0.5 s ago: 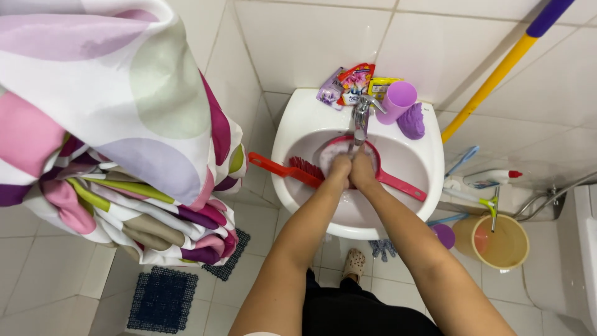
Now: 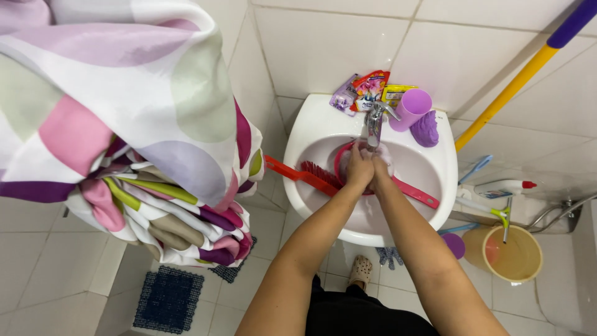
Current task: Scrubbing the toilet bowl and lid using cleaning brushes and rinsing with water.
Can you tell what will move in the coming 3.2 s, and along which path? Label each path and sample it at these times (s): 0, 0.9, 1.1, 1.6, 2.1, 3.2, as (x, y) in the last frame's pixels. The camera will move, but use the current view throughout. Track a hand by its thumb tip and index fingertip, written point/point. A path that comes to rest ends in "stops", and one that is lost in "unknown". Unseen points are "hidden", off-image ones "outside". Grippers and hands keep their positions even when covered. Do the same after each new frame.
wet white and pink cloth: (375, 157) (371, 160) (356, 157) (361, 155) (353, 166) (348, 149)
left hand: (367, 150)/(356, 140) (365, 148)/(349, 147) (361, 163)/(360, 160) (360, 161)/(357, 154) (340, 135)/(336, 133) (324, 127)/(330, 122)

